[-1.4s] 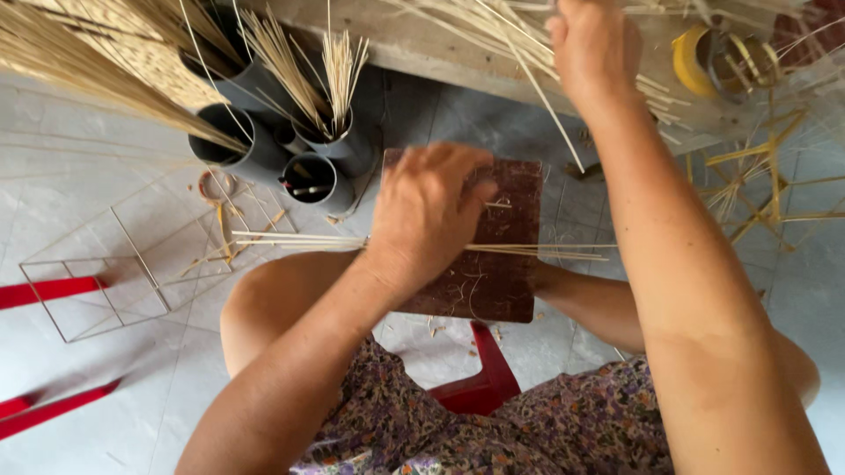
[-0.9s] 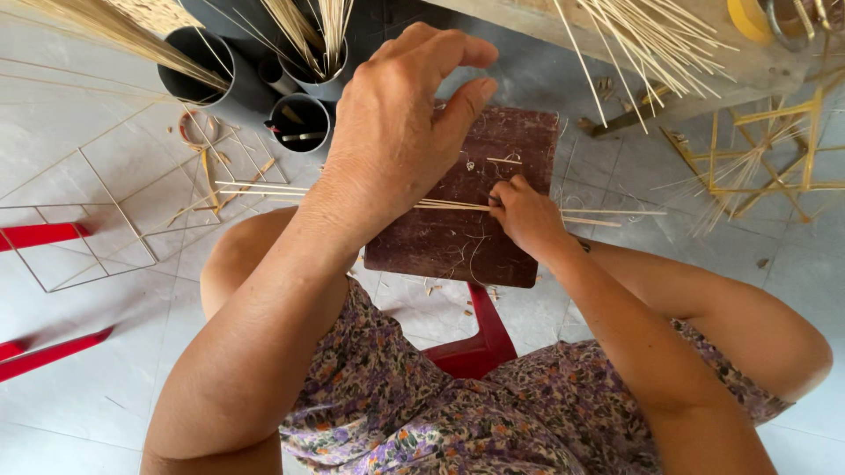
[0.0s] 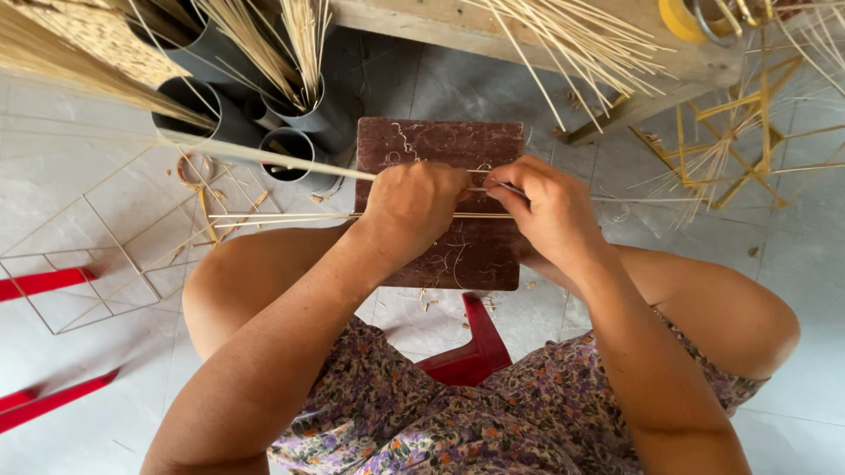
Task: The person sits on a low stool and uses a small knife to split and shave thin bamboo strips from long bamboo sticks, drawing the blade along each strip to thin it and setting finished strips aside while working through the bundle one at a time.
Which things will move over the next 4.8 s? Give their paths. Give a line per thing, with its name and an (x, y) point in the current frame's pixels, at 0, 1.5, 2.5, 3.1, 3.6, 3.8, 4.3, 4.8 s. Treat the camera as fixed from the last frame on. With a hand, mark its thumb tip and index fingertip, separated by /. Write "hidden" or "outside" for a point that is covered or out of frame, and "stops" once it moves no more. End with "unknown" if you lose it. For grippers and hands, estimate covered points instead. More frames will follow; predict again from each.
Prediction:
small black-handled knife: hidden (484, 358) (518, 351) (615, 358) (640, 362) (636, 358) (651, 358) (659, 336)
long thin bamboo strip: (271, 157) (489, 163) outside (632, 470) (602, 471) (592, 469) outside outside
left hand: (461, 189)/(455, 189) (455, 98)/(472, 86) (495, 351)/(500, 350) (439, 387)/(451, 383) (411, 393)/(422, 390) (407, 399)/(418, 393) (416, 391)/(426, 375) (422, 382)/(434, 377)
right hand: (492, 191)/(493, 182) (483, 330)/(458, 323) (523, 355)/(505, 316) (624, 349)/(596, 309) (656, 347)/(630, 303) (648, 345)/(623, 303) (661, 348)/(643, 303) (676, 330)/(662, 287)

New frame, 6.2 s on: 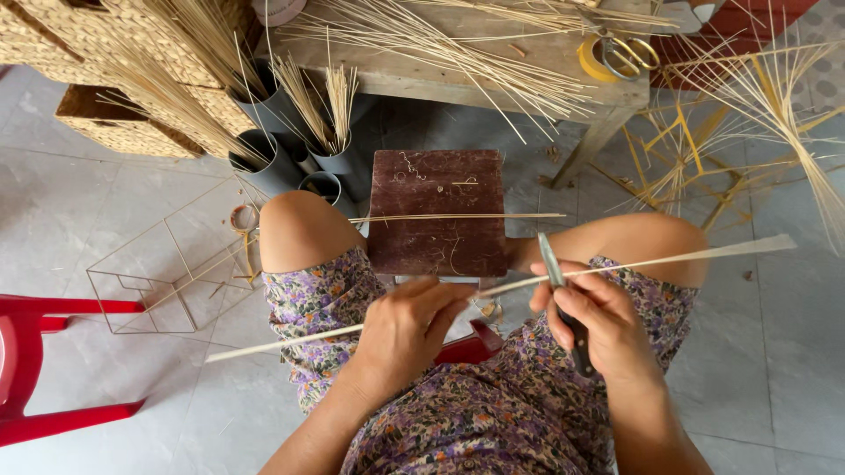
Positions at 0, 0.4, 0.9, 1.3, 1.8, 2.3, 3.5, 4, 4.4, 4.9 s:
small black-handled knife: (565, 303) (544, 302) (503, 329) (498, 321) (571, 300) (571, 304) (563, 269) (835, 298) (751, 280) (544, 304)
long thin bamboo strip: (502, 289) (452, 265) (293, 126) (634, 196) (557, 256) (484, 300) (463, 302) (413, 309) (426, 296) (456, 306)
left hand: (465, 301)/(465, 291) (449, 279)/(471, 255) (304, 183)/(326, 168) (459, 313)/(476, 312) (412, 337)/(425, 338) (430, 330)/(444, 323) (421, 325)/(434, 324) (392, 323)/(403, 322) (406, 315)/(421, 313) (426, 325)/(439, 328)
right hand: (565, 293)/(542, 266) (549, 289)/(529, 263) (506, 338)/(478, 336) (505, 328)/(487, 280) (571, 283)/(549, 251) (569, 289)/(547, 254) (572, 285)/(570, 240) outside (776, 260)/(772, 229) (539, 289)/(518, 260)

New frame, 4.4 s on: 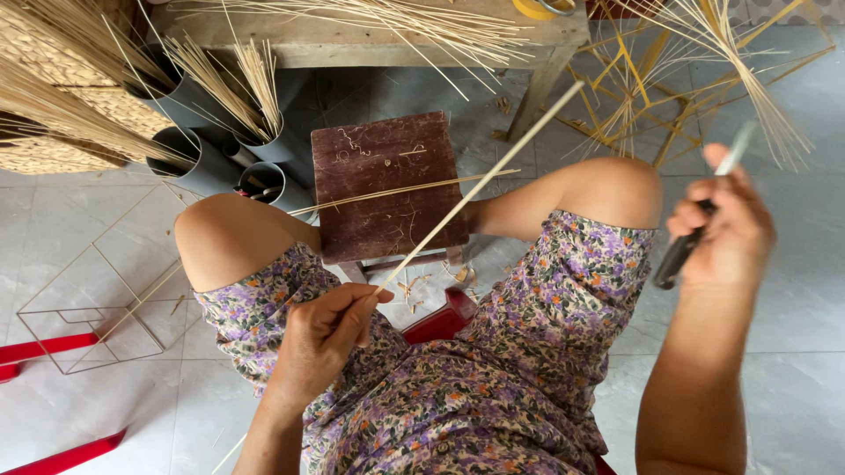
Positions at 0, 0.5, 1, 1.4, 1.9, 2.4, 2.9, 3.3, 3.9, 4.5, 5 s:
small black-handled knife: (704, 207) (509, 267) (616, 220) (502, 267) (614, 218) (520, 260) (508, 267) stops
long thin bamboo strip: (389, 280) (422, 284) (384, 293) (421, 282) (381, 285) (456, 255) stops
left hand: (372, 302)/(387, 297) (394, 309)/(408, 309) (369, 310)/(383, 309) (396, 304)/(408, 300) (365, 304)/(379, 299) (400, 300)/(407, 293) (406, 303)/(408, 297) stops
right hand: (725, 184)/(720, 154) (502, 253)/(477, 226) (619, 198)/(607, 155) (495, 254)/(468, 230) (617, 195)/(608, 154) (510, 247)/(486, 224) (502, 251)/(480, 230) stops

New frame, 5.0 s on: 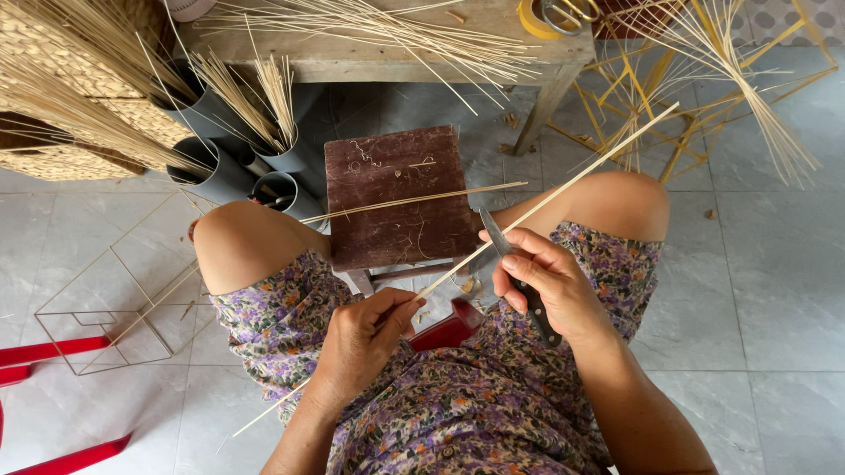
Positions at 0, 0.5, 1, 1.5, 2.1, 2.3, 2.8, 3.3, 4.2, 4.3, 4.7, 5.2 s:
small black-handled knife: (516, 276) (507, 281) (533, 264) (564, 261) (583, 242) (621, 224) (504, 287) (645, 208) (660, 205) (662, 207) (463, 287) (607, 231)
long thin bamboo strip: (458, 267) (472, 256) (470, 258) (451, 242) (440, 283) (411, 269) (492, 248) (416, 289) (433, 268) (411, 258) (508, 220) (409, 301)
left hand: (415, 308)/(417, 305) (417, 307)/(422, 303) (402, 314)/(413, 312) (403, 295)/(412, 296) (393, 317)/(402, 318) (376, 306)/(387, 307) (451, 292)/(458, 293) (407, 300)/(418, 301) (386, 313)/(397, 316) (376, 302)/(389, 305) (431, 297)/(442, 297) (363, 334)/(380, 331)
right hand: (509, 257)/(487, 234) (496, 269)/(474, 247) (530, 246)/(507, 222) (560, 244)/(538, 207) (585, 218)/(566, 190) (621, 200)/(608, 169) (494, 278)/(471, 260) (650, 184)/(642, 150) (666, 176)/(660, 153) (666, 180)/(659, 150) (466, 289)/(443, 268) (606, 202)/(595, 172)

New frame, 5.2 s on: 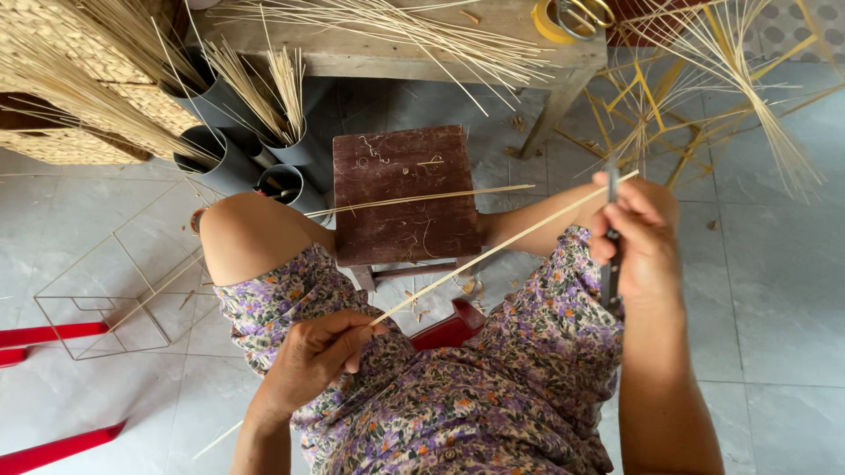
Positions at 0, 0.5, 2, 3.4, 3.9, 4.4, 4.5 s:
small black-handled knife: (613, 237) (473, 288) (524, 283) hidden (654, 91) (688, 115) (648, 78)
long thin bamboo strip: (412, 300) (453, 260) (380, 370) hidden (592, 15) outside (639, 1)
left hand: (365, 330)/(381, 328) (407, 303)/(421, 304) (452, 290)/(462, 279) (311, 144)/(307, 126) (377, 198)/(373, 189) (397, 246)/(397, 227) (397, 236)/(398, 216)
right hand: (613, 208)/(603, 178) (480, 290)/(459, 254) (511, 272)/(491, 234) unknown

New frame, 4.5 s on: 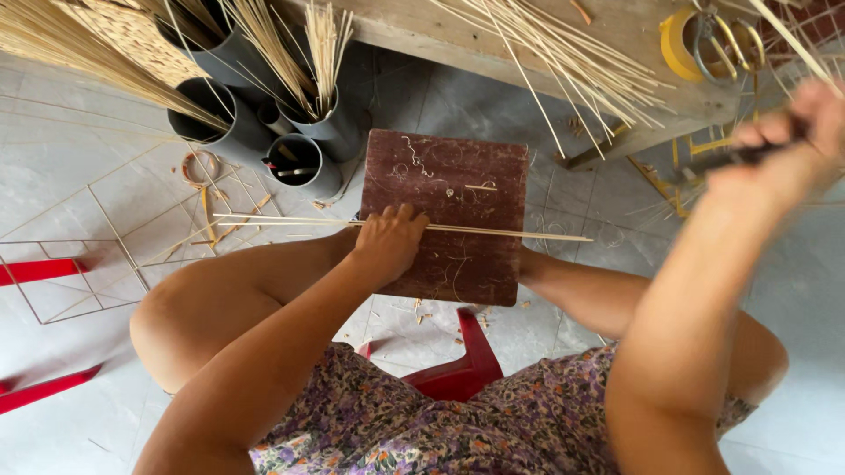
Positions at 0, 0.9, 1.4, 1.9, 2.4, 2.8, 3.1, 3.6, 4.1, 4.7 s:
small black-handled knife: (766, 149) (563, 260) (551, 251) (512, 273) (533, 258) (583, 267) (680, 267) (552, 274) (627, 292) (677, 274)
long thin bamboo strip: (404, 224) (396, 230) (397, 223) (465, 204) (472, 220) (474, 232) (455, 213) (478, 235) (484, 216) (439, 218)
left hand: (417, 243)/(422, 221) (428, 214)/(428, 207) (432, 210)/(439, 201) (462, 205)/(463, 197) (456, 228)/(462, 216) (443, 242)/(450, 239) (408, 219)/(415, 219) (440, 241)/(447, 242) (439, 225)/(445, 228) (435, 223)/(440, 221)
right hand: outside/(827, 82) (586, 208)/(565, 200) (567, 215)/(545, 206) (514, 247)/(505, 216) (534, 232)/(521, 199) (598, 240)/(592, 205) (703, 239)/(710, 204) (556, 249)/(550, 209) (650, 256)/(658, 208) (693, 243)/(701, 203)

